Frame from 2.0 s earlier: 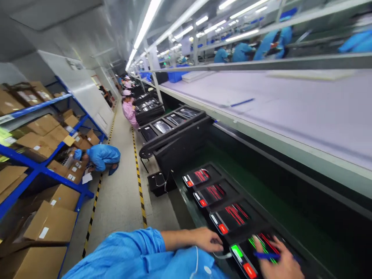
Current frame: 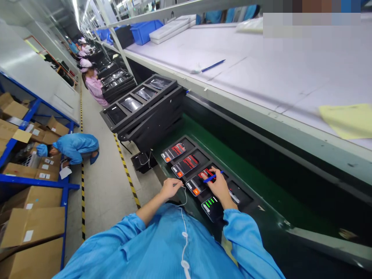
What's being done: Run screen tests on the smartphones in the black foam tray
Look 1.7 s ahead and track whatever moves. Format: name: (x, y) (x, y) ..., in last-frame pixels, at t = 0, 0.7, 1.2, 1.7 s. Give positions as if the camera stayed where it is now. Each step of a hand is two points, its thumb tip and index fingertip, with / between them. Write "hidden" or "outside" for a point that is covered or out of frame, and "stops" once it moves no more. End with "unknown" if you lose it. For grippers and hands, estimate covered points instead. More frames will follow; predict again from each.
white earphone cable: (184, 205) (163, 198) (182, 214) (184, 216)
left hand: (183, 183)/(184, 187) (148, 171)/(149, 176) (184, 187)/(186, 189) (186, 187)/(189, 188)

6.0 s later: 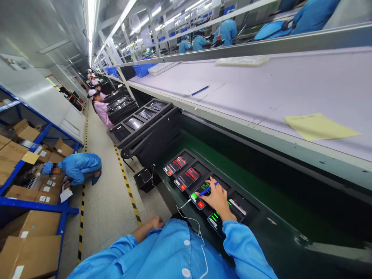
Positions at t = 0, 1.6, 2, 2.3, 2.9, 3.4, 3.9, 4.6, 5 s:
blue ballpoint pen: (208, 189) (205, 214) (201, 212) (200, 212) (215, 222) (202, 188) (202, 177) (202, 175) (230, 201)
white earphone cable: (194, 220) (194, 220) (194, 220) (192, 219) (200, 228) (191, 217) (190, 214) (188, 204) (190, 202)
left hand: (163, 225)/(163, 230) (165, 224)/(162, 226) (166, 213)/(165, 217) (184, 201)/(185, 203) (193, 201)/(194, 208) (179, 187)/(181, 193) (178, 187)/(181, 192) (177, 184)/(177, 188) (180, 189)/(183, 180)
right hand: (197, 191)/(204, 184) (199, 205)/(197, 204) (195, 204)/(192, 202) (194, 205)/(191, 199) (207, 212)/(207, 212) (197, 181)/(199, 181) (195, 172)/(198, 175) (196, 170)/(199, 173) (225, 188)/(229, 193)

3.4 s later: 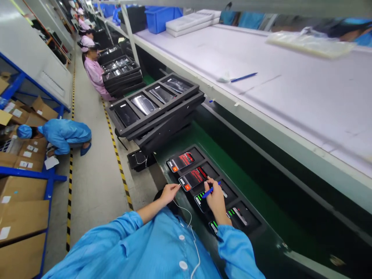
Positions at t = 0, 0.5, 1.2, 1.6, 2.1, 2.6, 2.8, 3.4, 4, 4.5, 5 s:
blue ballpoint pen: (209, 192) (209, 178) (211, 178) (238, 212) (249, 245) (246, 253) (248, 252) (259, 243) (257, 240) stops
white earphone cable: (188, 213) (188, 210) (188, 202) (192, 201) (192, 201) (192, 201) (192, 201) (192, 201) (193, 203) stops
left hand: (182, 184)/(182, 189) (181, 184)/(182, 188) (181, 182)/(179, 184) (184, 188)/(187, 178) (179, 154)/(178, 151) (182, 157)/(181, 152) (182, 156)/(181, 152) (177, 177)/(176, 180) (184, 177)/(178, 182) (186, 175)/(178, 182) (183, 184)/(180, 189)
right hand: (206, 184)/(205, 183) (204, 173)/(204, 174) (206, 171)/(206, 174) (238, 200)/(237, 202) (251, 235)/(249, 243) (247, 240)/(244, 248) (249, 240)/(246, 249) (257, 235)/(255, 241) (253, 234)/(253, 238) stops

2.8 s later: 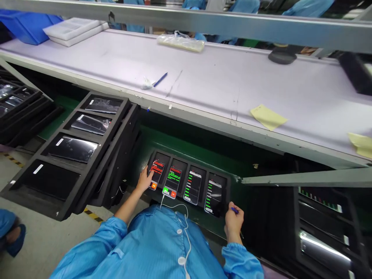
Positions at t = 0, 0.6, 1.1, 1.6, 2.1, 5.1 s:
blue ballpoint pen: (235, 210) (233, 194) (231, 192) (230, 192) (231, 191) hidden
white earphone cable: (184, 205) (184, 205) (186, 208) (187, 209) (188, 209) (150, 211)
left hand: (152, 171)/(149, 166) (160, 196)/(161, 197) (166, 190)/(163, 198) (166, 186)/(163, 198) (169, 197)/(169, 204) (137, 204)/(139, 204)
right hand: (230, 202)/(232, 207) (229, 189)/(231, 194) (227, 191)/(228, 193) stops

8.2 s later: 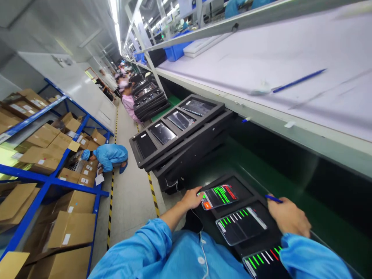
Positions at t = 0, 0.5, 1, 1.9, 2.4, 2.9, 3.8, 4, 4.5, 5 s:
blue ballpoint pen: (274, 199) (275, 199) (281, 201) outside outside outside outside outside stops
left hand: (203, 194)/(202, 187) (203, 194)/(203, 187) (204, 192)/(204, 188) (210, 188)/(210, 186) (216, 183)/(215, 184) (217, 195)/(215, 183) (215, 198)/(214, 184) stops
right hand: (268, 195)/(272, 202) (269, 196)/(274, 202) (275, 197)/(278, 205) (272, 258)/(277, 273) outside unknown

